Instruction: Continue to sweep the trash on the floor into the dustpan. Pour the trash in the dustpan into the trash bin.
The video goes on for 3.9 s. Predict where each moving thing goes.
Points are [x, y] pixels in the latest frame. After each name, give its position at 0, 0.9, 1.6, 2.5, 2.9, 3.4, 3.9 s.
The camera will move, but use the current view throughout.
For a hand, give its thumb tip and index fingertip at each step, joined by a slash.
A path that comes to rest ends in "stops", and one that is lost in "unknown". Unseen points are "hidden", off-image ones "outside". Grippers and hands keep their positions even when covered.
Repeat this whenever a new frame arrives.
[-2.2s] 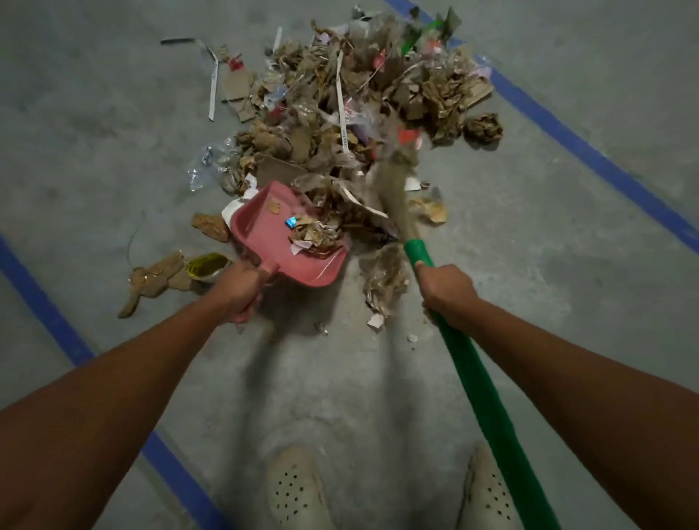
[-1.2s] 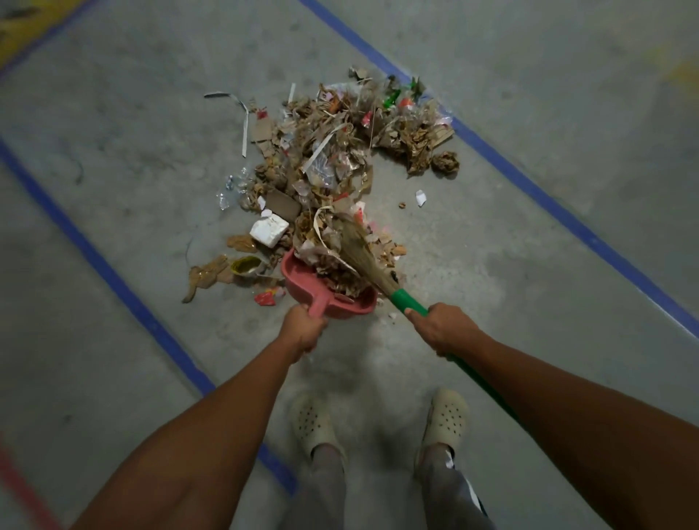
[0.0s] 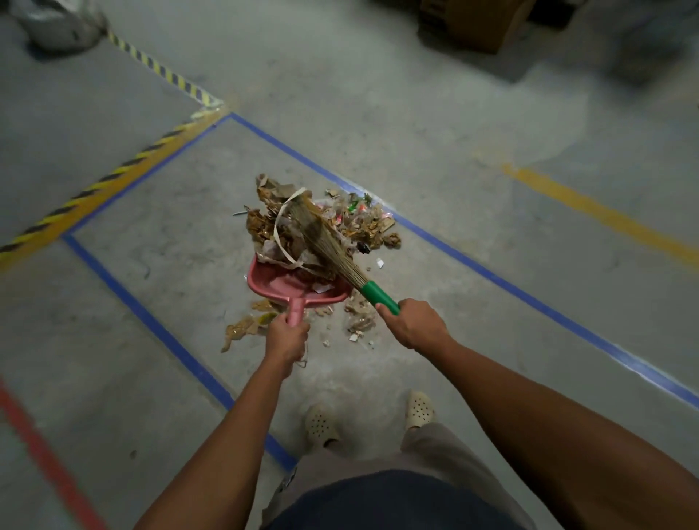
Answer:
pink plastic dustpan: [297, 280] [325, 335] outside hidden hidden hidden hidden
grass broom with green handle: [378, 296] [434, 345] outside outside hidden hidden hidden
clump of brown paper scraps with white strap: [289, 226] [270, 239] [223, 389] outside outside hidden outside
left hand: [303, 327]/[303, 321] [349, 392]/[346, 389] outside outside unknown
right hand: [375, 304]/[396, 322] [436, 358]/[458, 377] outside outside unknown

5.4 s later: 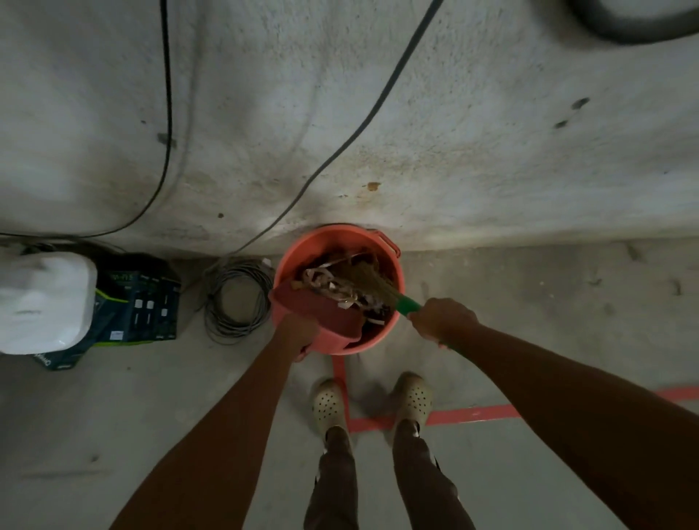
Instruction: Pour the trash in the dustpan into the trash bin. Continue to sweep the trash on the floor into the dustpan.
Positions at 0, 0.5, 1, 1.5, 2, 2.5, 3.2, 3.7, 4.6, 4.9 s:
pink plastic dustpan: [317, 317] [298, 341] [277, 370] [281, 392] outside hidden hidden outside outside outside
grass broom with green handle: [408, 307] [411, 349] [408, 407] [433, 495] outside hidden hidden hidden outside outside
left hand: [312, 329]/[310, 335] [297, 347]/[288, 344] [269, 385]/[262, 392] [264, 410]/[252, 434] outside outside outside outside outside outside
right hand: [418, 313]/[430, 326] [421, 362]/[438, 385] [409, 418]/[431, 446] [431, 513]/outside outside unknown

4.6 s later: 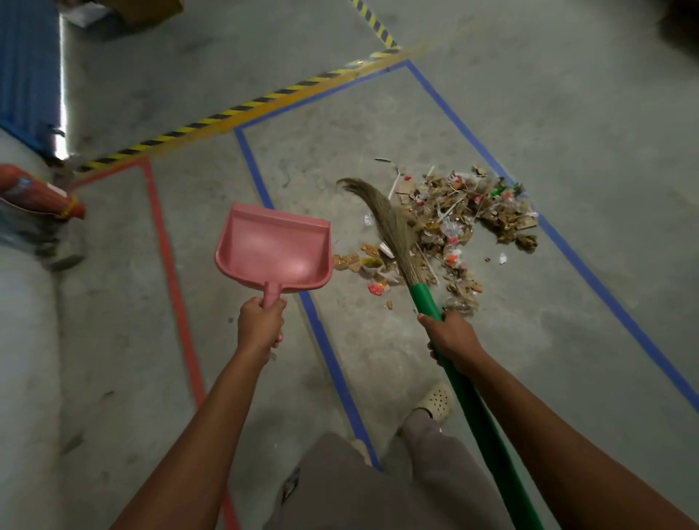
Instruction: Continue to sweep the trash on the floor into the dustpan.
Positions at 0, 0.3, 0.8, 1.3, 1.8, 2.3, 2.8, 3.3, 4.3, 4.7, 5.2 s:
pink plastic dustpan: [275, 250] [290, 227] [297, 255] [328, 265] [371, 269] [365, 277] [356, 286] [378, 285] [365, 286] [390, 282] [420, 295]
grass broom with green handle: [424, 301] [397, 276] [348, 291] [402, 315] [459, 323] [438, 325] [407, 353] [454, 348] [443, 346] [478, 352] [514, 365]
clump of plastic wrappers and cardboard scraps: hidden hidden hidden hidden hidden hidden [450, 292] [460, 291] [460, 292] [463, 291] [479, 296]
white foam block: [387, 250] [387, 250] [387, 250] [397, 246] [418, 253] [413, 268] [411, 275] [416, 276] [442, 268] [474, 240] [478, 240]
left hand: [281, 301]/[276, 311] [292, 267]/[288, 272] [293, 277]/[291, 279] [320, 284]/[319, 285] [359, 288]/[356, 290] [353, 293]/[348, 300] [345, 298]/[338, 305] [364, 302]/[359, 306] [349, 302]/[344, 303] [371, 299]/[365, 301] [401, 304]/[394, 304]
right hand: [420, 315]/[431, 324] [394, 281]/[402, 294] [347, 293]/[350, 305] [401, 318]/[399, 331] [458, 327]/[452, 340] [436, 331]/[434, 343] [408, 355]/[409, 368] [452, 351]/[451, 366] [441, 348]/[443, 363] [475, 358]/[471, 374] [513, 367]/[507, 383]

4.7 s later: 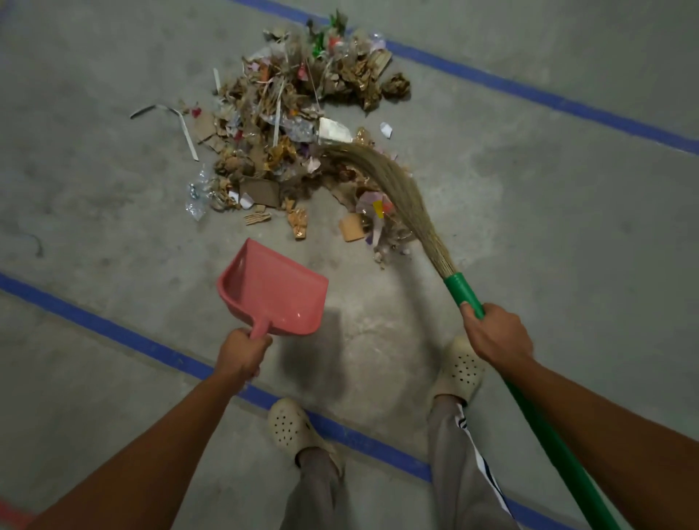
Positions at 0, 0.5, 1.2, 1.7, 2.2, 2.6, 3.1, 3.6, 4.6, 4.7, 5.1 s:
pink plastic dustpan: [272, 290] [327, 270] [346, 249] [327, 218] [291, 212] [293, 200] [290, 209] [302, 196] [340, 178] [353, 186] [376, 382]
grass broom with green handle: [462, 291] [510, 262] [432, 278] [441, 253] [405, 186] [367, 212] [415, 201] [374, 212] [536, 200] [587, 210] outside
clump of plastic wrappers and cardboard scraps: [377, 219] [402, 205] [373, 208] [327, 197] [299, 193] [294, 175] [292, 192] [304, 175] [350, 86] [370, 85] hidden
white foam block: [335, 131] [341, 127] [341, 127] [341, 127] [328, 112] [330, 89] [354, 87] [362, 96] stops
left hand: [266, 339]/[261, 349] [313, 308]/[304, 316] [317, 278]/[313, 278] [314, 255]/[313, 256] [274, 244]/[271, 248] [285, 232]/[285, 235] [267, 243]/[265, 246] [292, 230]/[290, 234] [356, 263]/[358, 290] [377, 271]/[388, 317] outside
right hand: [467, 304]/[476, 329] [511, 267]/[519, 293] [432, 283]/[442, 298] [443, 261]/[455, 274] [405, 190]/[416, 207] [369, 215]/[381, 227] [415, 206]/[427, 224] [374, 217]/[388, 230] [555, 205]/[587, 242] [620, 215]/[642, 258] outside

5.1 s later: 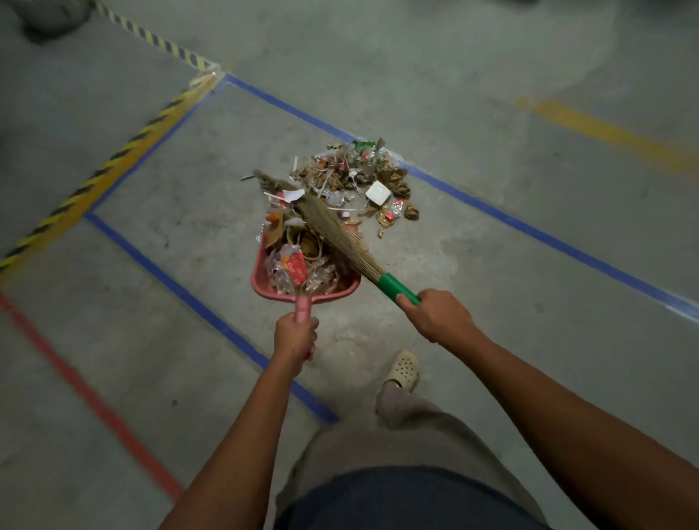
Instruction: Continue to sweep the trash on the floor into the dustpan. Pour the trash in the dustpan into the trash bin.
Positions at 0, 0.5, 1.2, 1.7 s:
pink plastic dustpan: [306, 268] [271, 386] outside outside
grass broom with green handle: [395, 290] [395, 410] outside outside
clump of plastic wrappers and cardboard scraps: [299, 251] [257, 371] outside outside
left hand: [313, 326]/[312, 327] [292, 449]/[291, 455] outside outside
right hand: [396, 295]/[417, 314] [399, 426]/[424, 441] outside outside

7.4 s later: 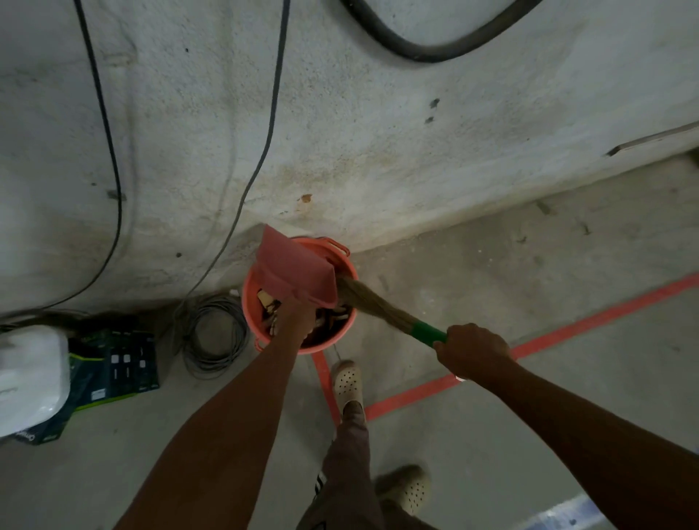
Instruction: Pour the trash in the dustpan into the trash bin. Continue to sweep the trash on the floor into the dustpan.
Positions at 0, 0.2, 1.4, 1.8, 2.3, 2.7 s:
pink plastic dustpan: [295, 270] [301, 287] [461, 346] [456, 375] [503, 399] [597, 433]
grass broom with green handle: [427, 333] [443, 350] [540, 483] [484, 485] [550, 528] outside
left hand: [308, 292]/[304, 295] [322, 314]/[310, 314] [448, 375]/[439, 386] [437, 391]/[430, 400] [475, 416]/[472, 420] [565, 447]/[558, 448]
right hand: [436, 339]/[454, 347] [454, 356]/[470, 364] [544, 495]/[543, 513] [486, 493]/[485, 508] outside outside

